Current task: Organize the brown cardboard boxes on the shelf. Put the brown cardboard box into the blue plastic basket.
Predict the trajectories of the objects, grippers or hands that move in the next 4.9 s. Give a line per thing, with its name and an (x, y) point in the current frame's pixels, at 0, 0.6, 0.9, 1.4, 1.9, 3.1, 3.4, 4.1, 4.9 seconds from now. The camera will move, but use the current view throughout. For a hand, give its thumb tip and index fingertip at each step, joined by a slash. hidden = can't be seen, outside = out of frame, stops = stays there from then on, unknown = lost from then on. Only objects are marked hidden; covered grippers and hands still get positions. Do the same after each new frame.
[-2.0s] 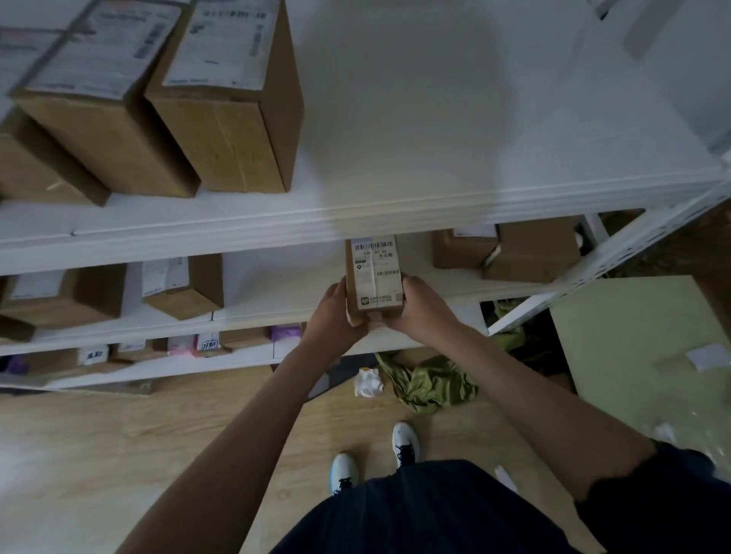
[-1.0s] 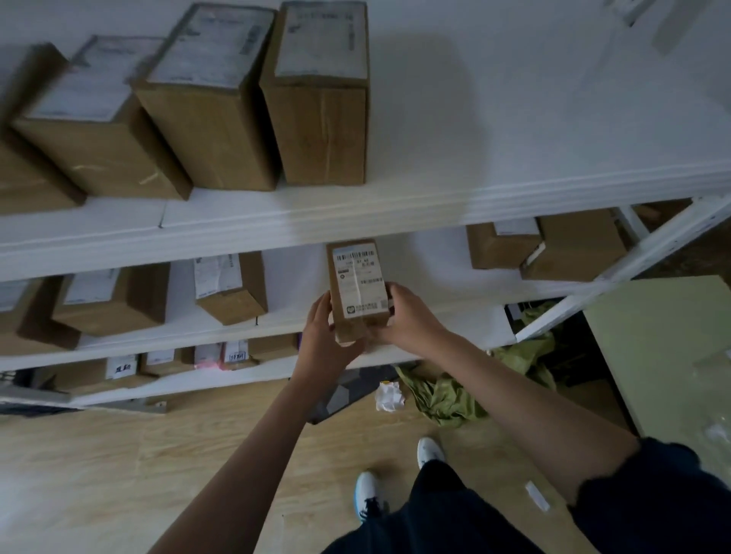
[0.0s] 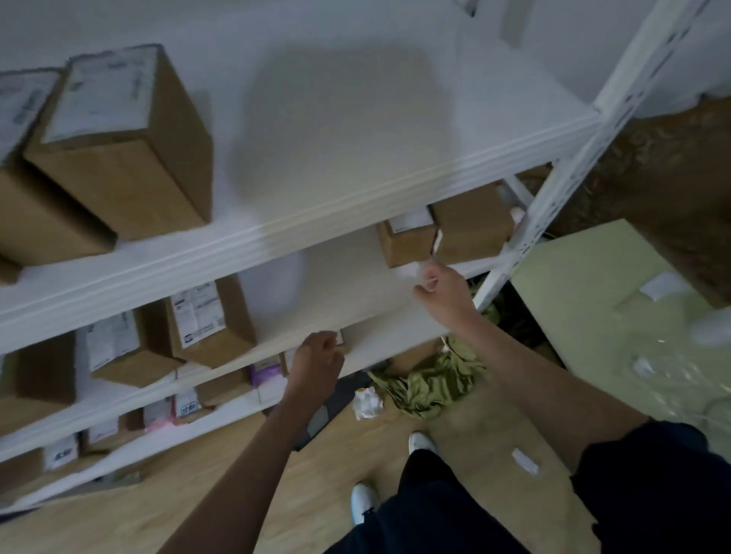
small brown cardboard box with blue-topped label: (407, 236) (405, 244) (393, 249) (354, 298) (329, 322) (269, 293) stops
long brown cardboard box with handwritten sticker: (473, 225) (473, 225) (473, 225) (473, 225) (473, 225) (473, 225) (467, 218) (451, 238) (403, 261)
left hand: (336, 354)/(340, 347) (396, 262)/(388, 244) (396, 265)/(377, 247) (364, 348)/(339, 302) (347, 379)/(302, 324) (322, 343)/(301, 332) (398, 276)/(389, 260) (452, 279)/(415, 241) (391, 316)/(367, 280)
right hand: (416, 288)/(423, 279) (411, 260)/(420, 241) (397, 257)/(407, 237) (374, 343)/(376, 295) (347, 373)/(356, 311) (399, 297)/(404, 257) (472, 243)/(502, 213) (463, 286)/(472, 246) (438, 299)/(439, 271)

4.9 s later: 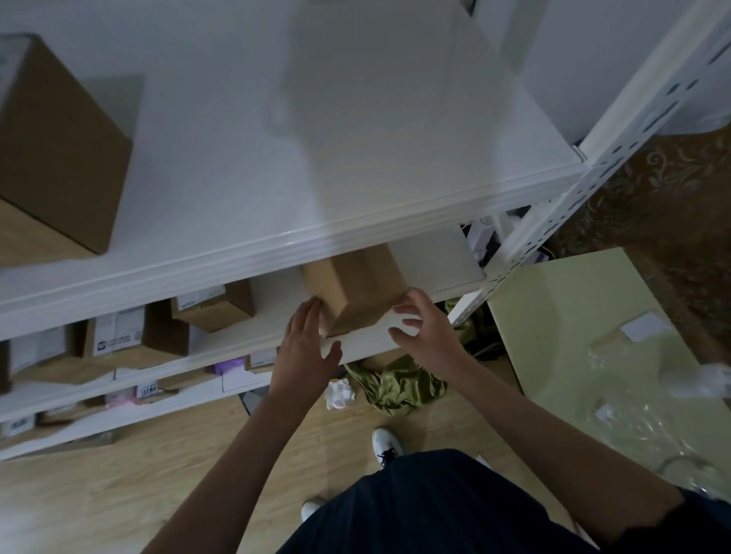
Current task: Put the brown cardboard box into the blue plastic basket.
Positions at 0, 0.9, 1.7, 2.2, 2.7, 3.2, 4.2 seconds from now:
long brown cardboard box with handwritten sticker: (355, 288) (327, 295) (306, 302) (287, 307) (294, 296) (283, 338) outside
left hand: (338, 344)/(318, 302) (311, 334)/(294, 280) (299, 351)/(257, 304) (294, 356)/(267, 322) (303, 343)/(265, 288) (315, 401)/(263, 344) outside
right hand: (390, 331)/(397, 300) (351, 344)/(357, 333) (355, 346)/(353, 345) (335, 346)/(327, 315) (294, 347)/(311, 283) (315, 401)/(324, 316) outside

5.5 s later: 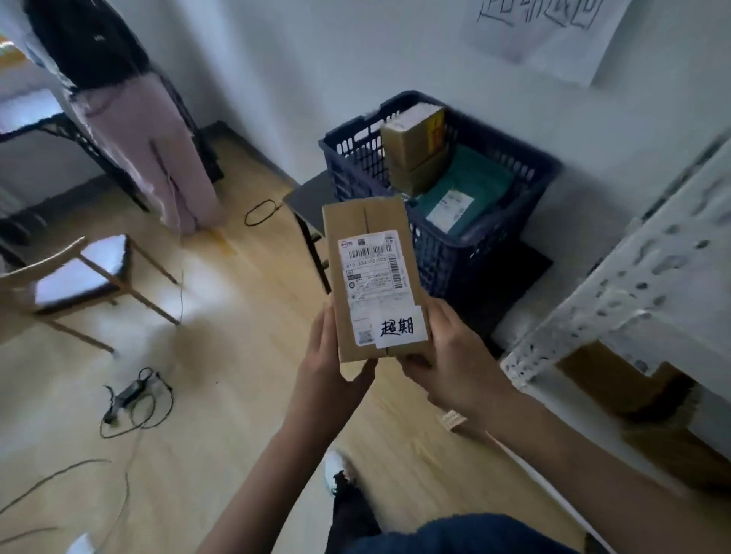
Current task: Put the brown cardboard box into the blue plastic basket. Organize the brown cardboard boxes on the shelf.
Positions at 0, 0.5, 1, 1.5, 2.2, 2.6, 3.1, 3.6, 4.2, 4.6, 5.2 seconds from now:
long brown cardboard box with handwritten sticker: (376, 279) (420, 151) (463, 146) (461, 168) (458, 174) (456, 180) (456, 180) (456, 180) (456, 180) (456, 180) hidden
left hand: (374, 361)/(352, 299) (391, 205)/(394, 154) (424, 174)/(442, 136) (423, 184)/(445, 157) (417, 194)/(437, 174) (397, 181)/(418, 155) (398, 182)/(415, 162) (381, 249)/(402, 237) (406, 421)/(428, 406) (472, 475)/(491, 448) (497, 448)/(503, 415)
right hand: (397, 355)/(408, 294) (401, 208)/(437, 167) (437, 182)/(477, 154) (435, 196)/(470, 177) (437, 204)/(447, 195) (432, 208)/(477, 180) (434, 208)/(462, 189) (407, 297)/(436, 290) (501, 526)/(522, 525) outside/(575, 552) (520, 467)/(541, 461)

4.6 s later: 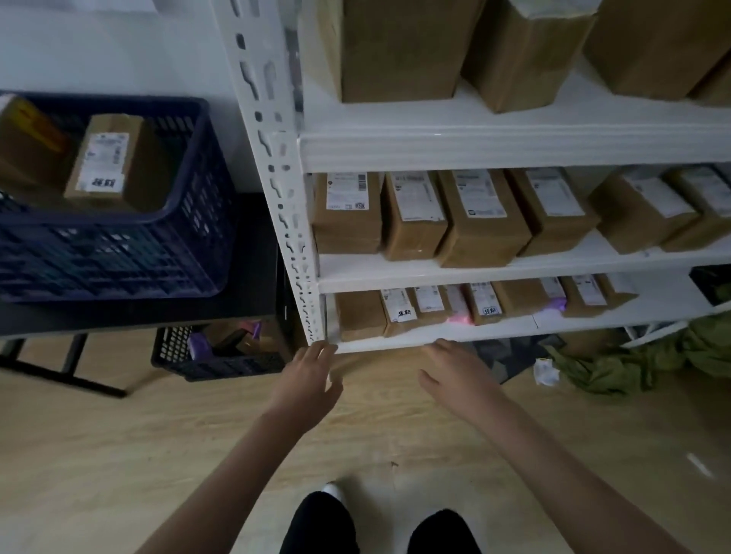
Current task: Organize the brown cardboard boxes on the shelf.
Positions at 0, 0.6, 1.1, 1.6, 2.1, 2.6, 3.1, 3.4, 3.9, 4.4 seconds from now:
wide taped brown cardboard box with white label: (360, 314) (360, 314) (359, 307) (358, 327) (359, 335) (375, 340) (373, 342) stops
left hand: (338, 379)/(335, 348) (356, 352)/(340, 327) (354, 335)/(340, 313) (354, 359)/(340, 336) (349, 374)/(333, 352) (367, 372)/(359, 356) (371, 369)/(356, 348) (362, 366)/(353, 346) (355, 374)/(350, 362) (365, 364)/(348, 339)
right hand: (418, 367)/(420, 350) (377, 348)/(383, 331) (381, 338)/(387, 341) (379, 362)/(378, 352) (377, 374)/(380, 369) (390, 367)/(396, 341) (388, 372)/(391, 348) (379, 373)/(381, 364) (387, 367)/(387, 350) (377, 359)/(381, 335)

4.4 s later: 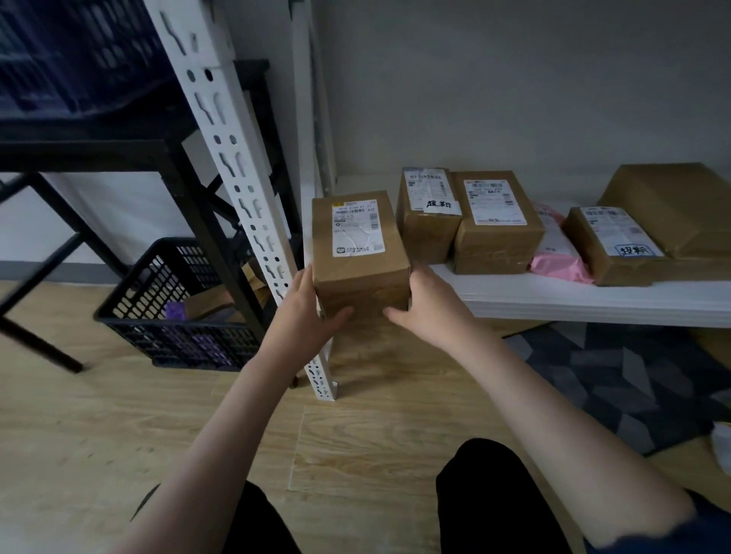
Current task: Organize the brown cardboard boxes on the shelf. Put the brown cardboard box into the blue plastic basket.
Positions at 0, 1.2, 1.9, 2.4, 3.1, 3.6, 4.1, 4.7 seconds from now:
wide taped brown cardboard box with white label: (360, 254) (350, 245) (339, 218) stops
small narrow cardboard box with handwritten sticker: (428, 212) (428, 212) (428, 212) (428, 212) (420, 253) (431, 257) (431, 245) (100, 304)
left hand: (354, 310)/(325, 254) (331, 300)/(316, 253) (373, 322)/(371, 305) (410, 275)/(383, 244) (406, 330)/(390, 288) (413, 318)/(406, 263) (412, 312)/(392, 251) (153, 407)/(114, 337)
right hand: (381, 307)/(393, 266) (379, 298)/(387, 250) (439, 282)/(449, 255) (451, 271)/(461, 244) (430, 319)/(434, 305) (432, 318)/(425, 282) (431, 310)/(428, 268) (186, 386)/(157, 321)

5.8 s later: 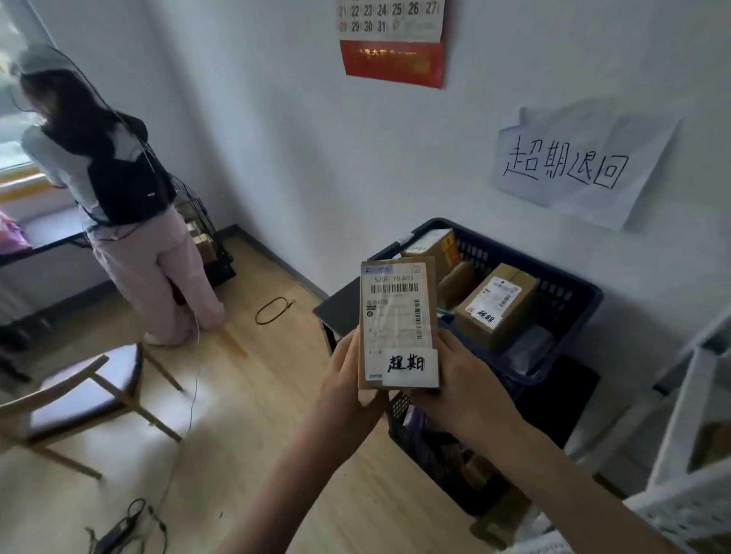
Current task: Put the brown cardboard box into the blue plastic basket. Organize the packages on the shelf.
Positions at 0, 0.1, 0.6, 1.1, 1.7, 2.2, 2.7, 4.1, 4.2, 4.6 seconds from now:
small narrow cardboard box with handwritten sticker: (399, 323) (405, 306) (454, 237) (460, 235) (461, 247) (468, 262) (463, 260) (458, 303) (458, 303) hidden
left hand: (393, 392)/(391, 332) (396, 376)/(394, 318) (435, 301)/(452, 254) (440, 277)/(452, 255) (438, 287)/(451, 271) (442, 294)/(451, 288) (442, 291)/(446, 283) (480, 503)/(498, 466) (508, 547)/(526, 508) outside
right hand: (405, 383)/(403, 333) (411, 365)/(411, 318) (443, 297)/(452, 267) (445, 287)/(459, 266) (444, 288)/(461, 282) (470, 303)/(487, 291) (465, 300)/(476, 299) outside outside outside

